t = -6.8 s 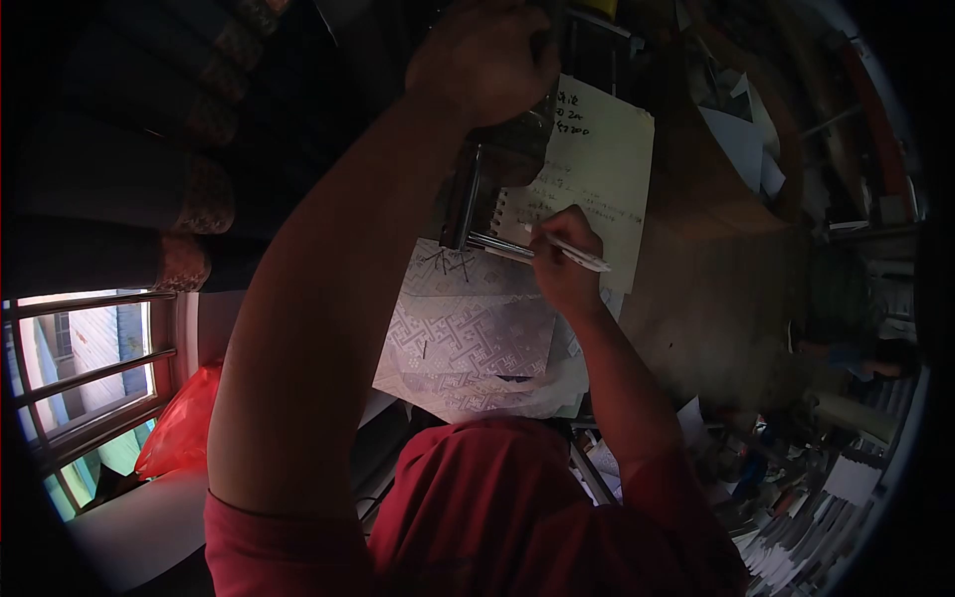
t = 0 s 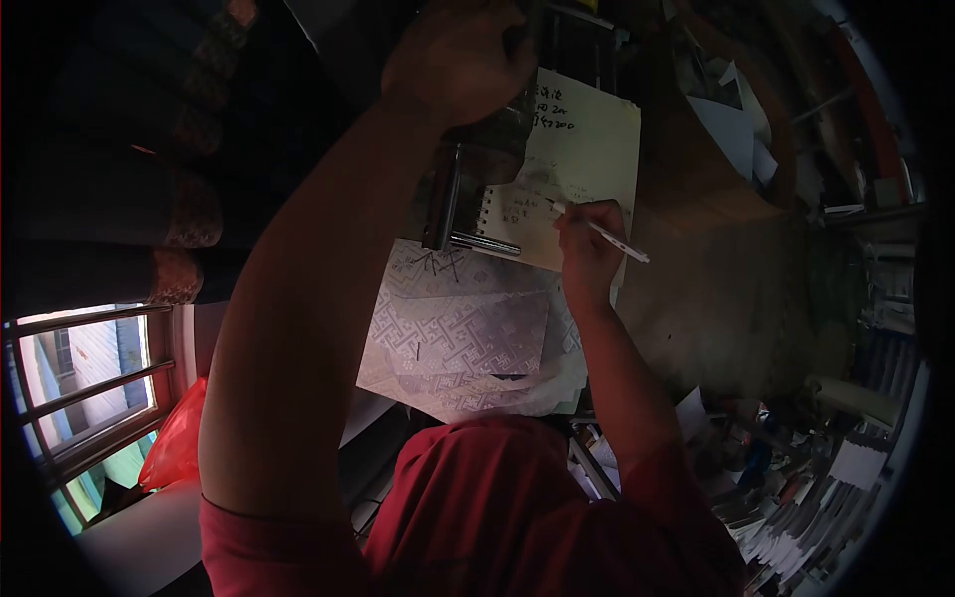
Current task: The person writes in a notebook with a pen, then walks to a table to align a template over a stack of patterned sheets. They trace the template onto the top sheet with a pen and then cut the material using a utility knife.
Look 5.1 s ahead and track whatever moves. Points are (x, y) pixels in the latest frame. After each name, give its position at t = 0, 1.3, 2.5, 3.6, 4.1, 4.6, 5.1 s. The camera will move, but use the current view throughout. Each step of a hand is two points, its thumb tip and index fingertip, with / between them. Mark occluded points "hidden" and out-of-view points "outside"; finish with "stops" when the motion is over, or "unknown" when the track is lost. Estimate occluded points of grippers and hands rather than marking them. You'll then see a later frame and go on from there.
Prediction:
white pen: (603, 233) (574, 322) (595, 400) (722, 386) (729, 365) (739, 358) (693, 391)
left hand: (527, 44)/(513, 12) (523, 44)/(518, 13) (474, 27)/(476, 4) unknown
right hand: (567, 212)/(576, 215) (539, 307)/(550, 302) (586, 388)/(604, 382) (724, 378)/(727, 370) (729, 359)/(731, 354) (738, 351)/(743, 344) (685, 379)/(690, 372)

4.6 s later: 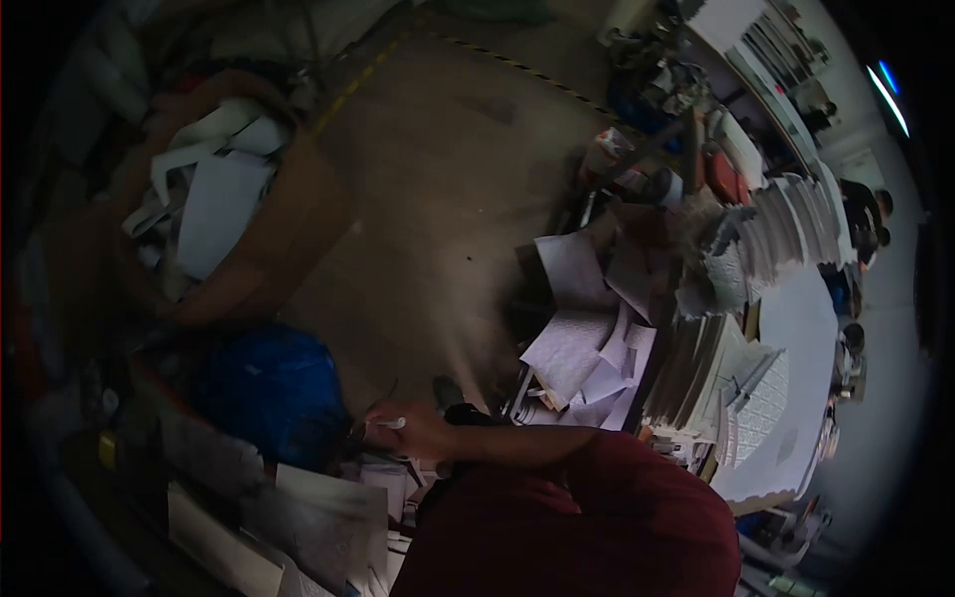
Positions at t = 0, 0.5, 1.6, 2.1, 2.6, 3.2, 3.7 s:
white pen: (388, 424) (386, 528) (369, 554) (367, 557) outside (249, 588) (240, 583)
right hand: (376, 427)/(368, 416) (371, 531)/(364, 528) (359, 552)/(348, 550) (356, 556)/(343, 554) outside (248, 592)/(245, 591) (237, 588)/(237, 585)

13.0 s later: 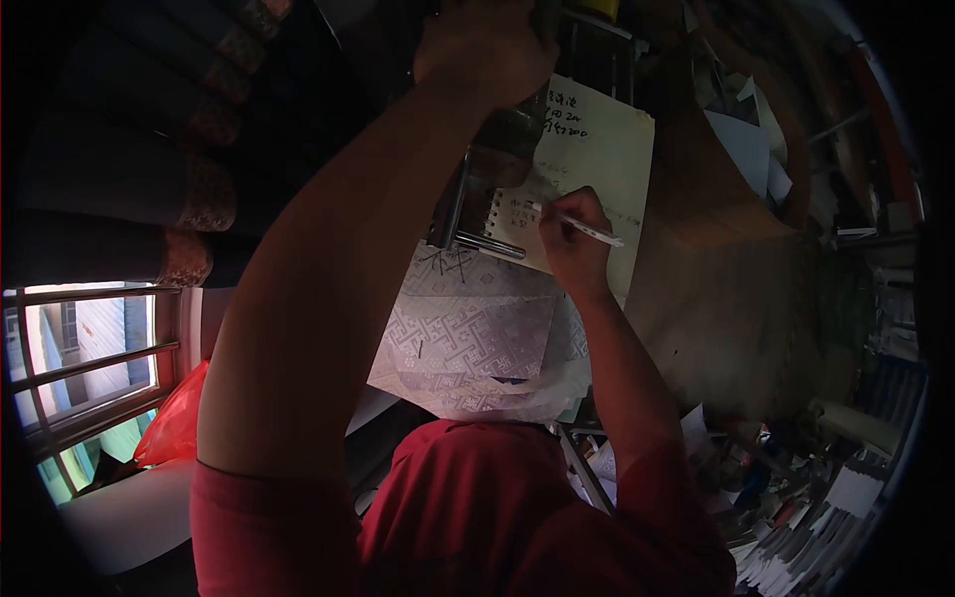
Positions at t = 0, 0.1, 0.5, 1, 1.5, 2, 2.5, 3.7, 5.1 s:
white pen: (579, 225) (591, 231) (593, 380) (582, 387) (590, 356) (606, 272) (551, 273) (538, 253) (549, 287)
right hand: (541, 210)/(556, 214) (552, 213)/(569, 218) (563, 356)/(579, 355) (558, 367)/(574, 361) (569, 334)/(586, 323) (585, 257)/(595, 248) (548, 260)/(546, 237) (535, 255)/(538, 232) (539, 280)/(546, 265)

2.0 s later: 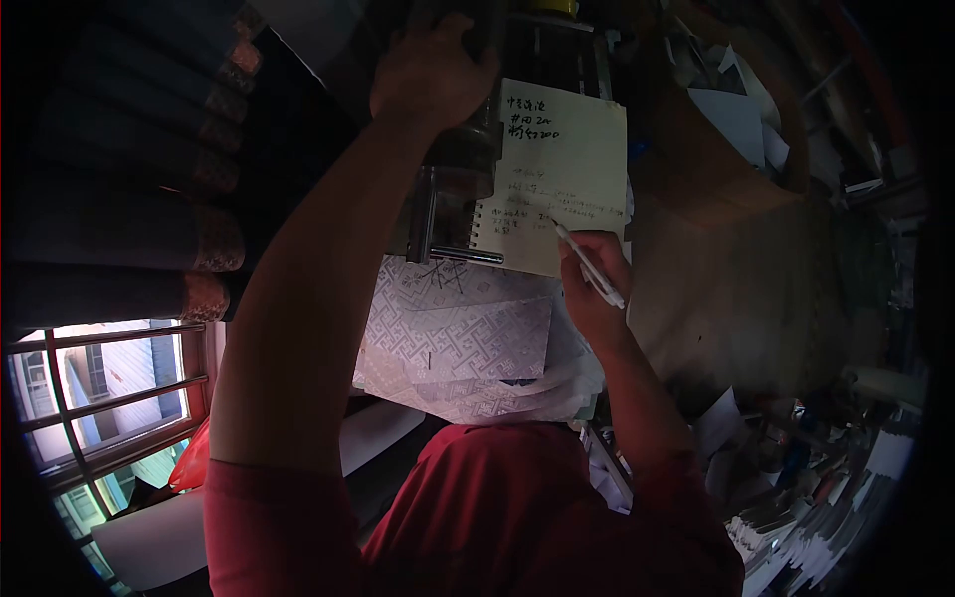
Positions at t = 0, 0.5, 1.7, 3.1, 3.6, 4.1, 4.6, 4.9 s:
white pen: (586, 264) (533, 273) (521, 256) (535, 287) (576, 240) (551, 204) (541, 205) (539, 206)
right hand: (564, 253)/(571, 243) (530, 261)/(522, 239) (520, 258)/(518, 236) (525, 281)/(528, 266) (541, 222)/(547, 197) (518, 194)/(529, 194) (506, 196)/(523, 197) (507, 196)/(523, 197)

